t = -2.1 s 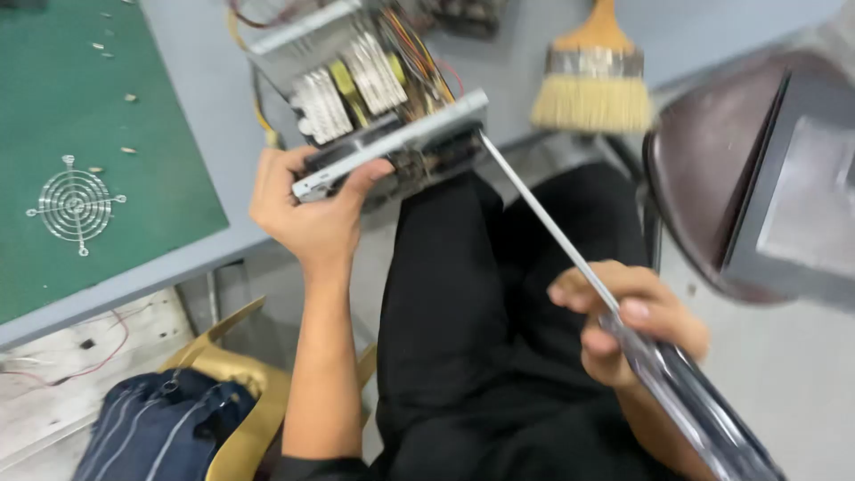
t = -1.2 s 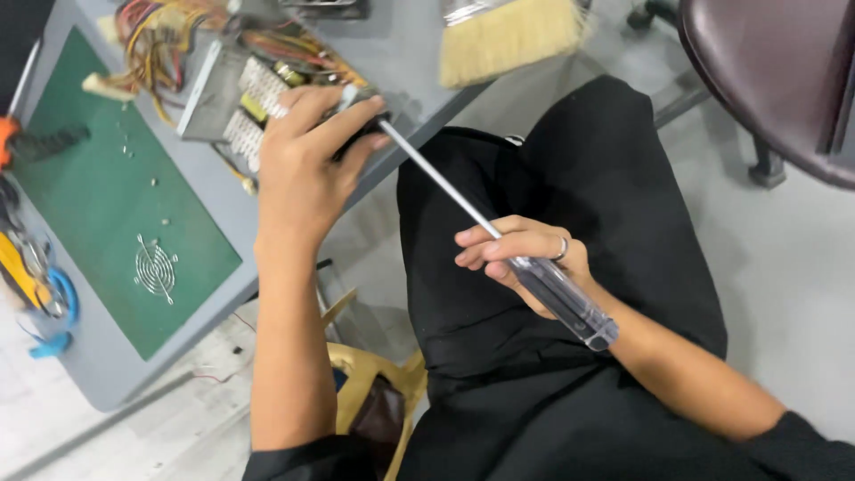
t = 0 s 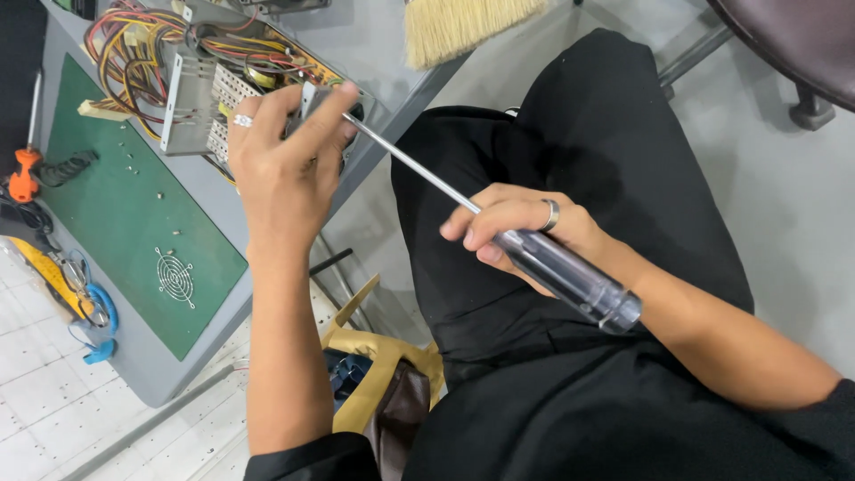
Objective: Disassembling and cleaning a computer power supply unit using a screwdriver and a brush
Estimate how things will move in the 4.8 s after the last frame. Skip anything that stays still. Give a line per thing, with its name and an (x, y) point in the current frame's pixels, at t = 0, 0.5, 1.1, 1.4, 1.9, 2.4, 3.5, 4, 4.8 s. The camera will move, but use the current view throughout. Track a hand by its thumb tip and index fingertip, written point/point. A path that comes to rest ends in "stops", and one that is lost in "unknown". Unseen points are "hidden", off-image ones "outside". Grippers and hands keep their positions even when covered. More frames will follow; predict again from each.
long screwdriver with clear dark handle: (494, 227) (489, 213) (503, 216) (516, 211) (518, 207) (507, 218) (520, 179) (507, 205) (506, 198)
open power supply unit with colored wires: (256, 115) (239, 127) (226, 125) (221, 127) (225, 126) (227, 130) (226, 129) (224, 125) (220, 131)
left hand: (340, 107)/(349, 90) (311, 109)/(337, 107) (335, 129)/(309, 122) (332, 129)/(313, 110) (339, 131)/(312, 104) (337, 128)/(313, 96) (332, 118)/(309, 97) (327, 116)/(308, 110) (321, 107)/(303, 118)
right hand: (478, 251)/(468, 244) (554, 345)/(539, 195) (548, 275)/(573, 239) (575, 270)/(596, 243) (591, 226)/(574, 261) (553, 284)/(583, 249) (567, 211)/(596, 144) (550, 224)/(540, 226) (546, 265)/(574, 275)

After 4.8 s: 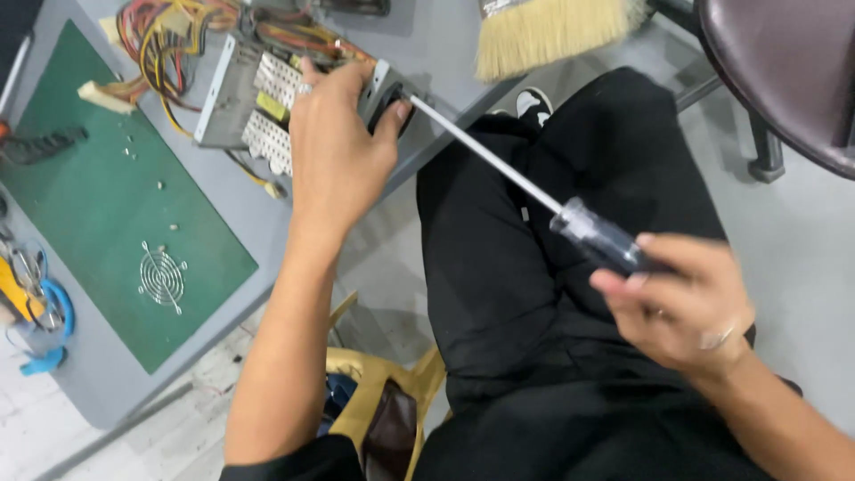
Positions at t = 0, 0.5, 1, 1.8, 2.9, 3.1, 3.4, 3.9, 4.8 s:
long screwdriver with clear dark handle: (562, 214) (585, 180) (561, 195) (588, 175) (571, 194) (565, 193) (568, 193) (565, 182) (559, 191)
left hand: (397, 102)/(380, 110) (402, 101)/(387, 100) (399, 99)/(387, 94) (399, 93)/(391, 97) (398, 96)/(379, 102) (397, 94)/(373, 99) (396, 94)/(375, 98) (414, 94)/(388, 67) (409, 92)/(387, 78)
right hand: (600, 283)/(631, 294) (711, 211)/(656, 205) (654, 203)/(650, 204) (673, 246)/(734, 173) (617, 261)/(665, 206) (693, 198)/(617, 193) (611, 253)/(648, 220) (616, 252)/(651, 180) (585, 263)/(622, 203)

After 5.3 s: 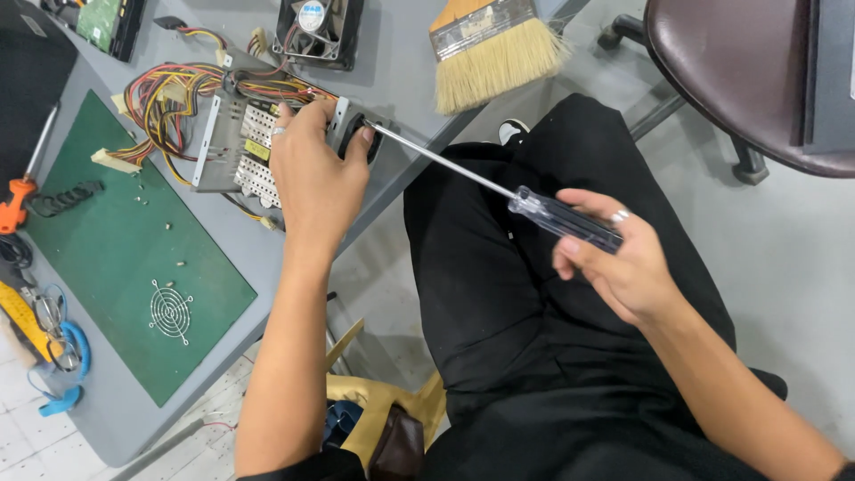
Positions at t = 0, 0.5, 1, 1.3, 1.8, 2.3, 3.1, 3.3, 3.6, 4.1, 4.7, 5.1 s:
long screwdriver with clear dark handle: (517, 199) (520, 198) (568, 208) (523, 222) (511, 215) (506, 220) (501, 243) (501, 238) (509, 219) (517, 219) (529, 219) (532, 229)
open power supply unit with colored wires: (272, 156) (280, 152) (281, 163) (281, 163) (281, 163) (275, 155) (275, 161) (276, 158) (275, 159) (281, 156) (294, 156) (285, 154)
left hand: (370, 135)/(345, 114) (365, 120)/(371, 111) (226, 248)/(214, 232) (266, 243)/(252, 224) (342, 203)/(290, 168) (348, 179)/(321, 148) (333, 184)/(313, 138) (340, 181)/(316, 139) (342, 181)/(318, 137) (338, 179)/(323, 140) (328, 195)/(327, 166) (327, 189)/(329, 179)
right hand: (564, 246)/(564, 195) (576, 223)/(556, 201) (632, 233)/(619, 203) (581, 245)/(572, 220) (568, 238)/(559, 214) (560, 243)/(555, 221) (562, 295)/(566, 263) (559, 282)/(554, 270) (600, 255)/(596, 218) (591, 269)/(637, 230) (580, 271)/(610, 247) (594, 260)/(584, 234)

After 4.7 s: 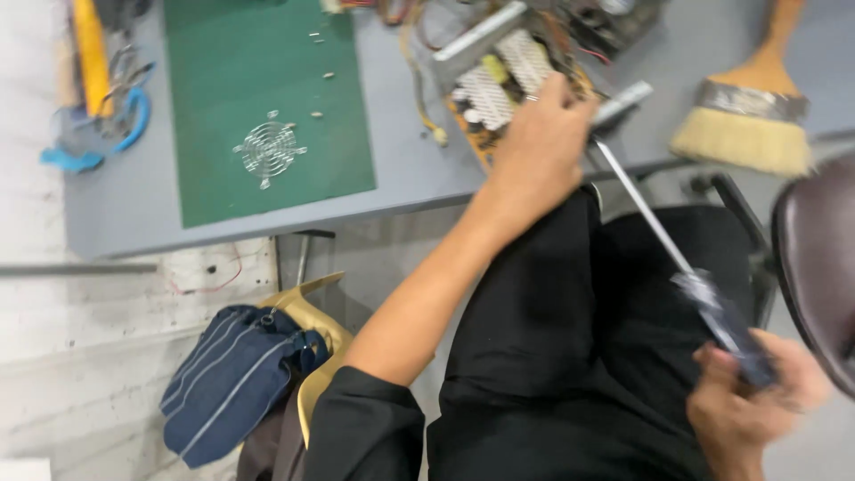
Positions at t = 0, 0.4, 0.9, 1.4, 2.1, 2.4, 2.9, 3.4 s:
long screwdriver with clear dark handle: (689, 278) (687, 287) (679, 280) (677, 279) (667, 286) (687, 277) (672, 286) (677, 277)
left hand: (555, 147)/(581, 123) (553, 142)/(570, 135) (567, 145)/(582, 127) (588, 148)/(603, 95) (595, 141)/(640, 92) (591, 136)/(639, 80) (584, 138)/(632, 79) (314, 59)/(307, 68)
right hand: (722, 344)/(753, 340) (752, 342)/(732, 318) (778, 321)/(710, 333) (732, 351)/(765, 316) (681, 341)/(714, 346) (702, 335)/(750, 306) (693, 335)/(719, 336) (677, 321)/(721, 303)

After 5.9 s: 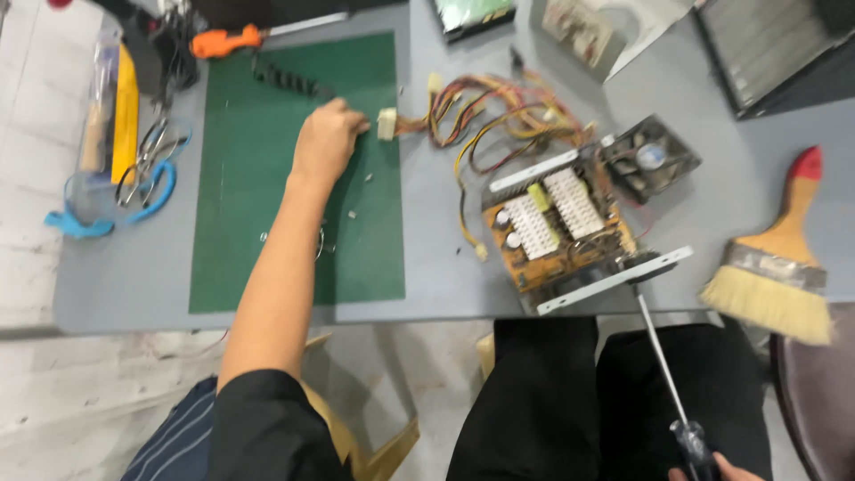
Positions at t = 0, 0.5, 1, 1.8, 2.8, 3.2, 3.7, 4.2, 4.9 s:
long screwdriver with clear dark handle: hidden hidden (691, 419) (685, 422) (678, 432) (688, 430) (717, 452) (714, 433) (723, 426)
small silver screw: (367, 178) (367, 178) (367, 178) (348, 210) hidden hidden hidden hidden hidden
left hand: (365, 124)/(364, 123) (390, 74)/(385, 68) (335, 141)/(355, 144) (345, 224)/(340, 222) (620, 320)/(621, 255) (625, 297)/(636, 264) (621, 287)/(633, 256) (621, 281)/(628, 254) (620, 273)/(678, 240)

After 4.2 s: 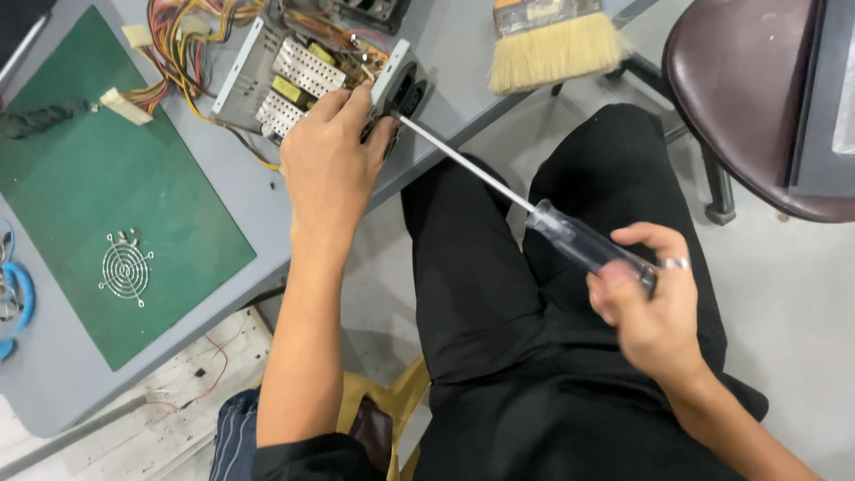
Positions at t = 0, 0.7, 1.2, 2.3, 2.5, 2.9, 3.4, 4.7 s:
left hand: (387, 122)/(367, 92) (380, 115)/(385, 46) (376, 115)/(386, 49) (367, 99)/(410, 48) (364, 98)/(413, 56) (396, 89)/(411, 73) stops
right hand: (607, 273)/(625, 242) (596, 255)/(646, 217) (577, 276)/(589, 249) (579, 257)/(614, 226) (571, 260)/(612, 220) (597, 262)/(632, 235) (587, 267)/(633, 220) (569, 265)/(618, 220)

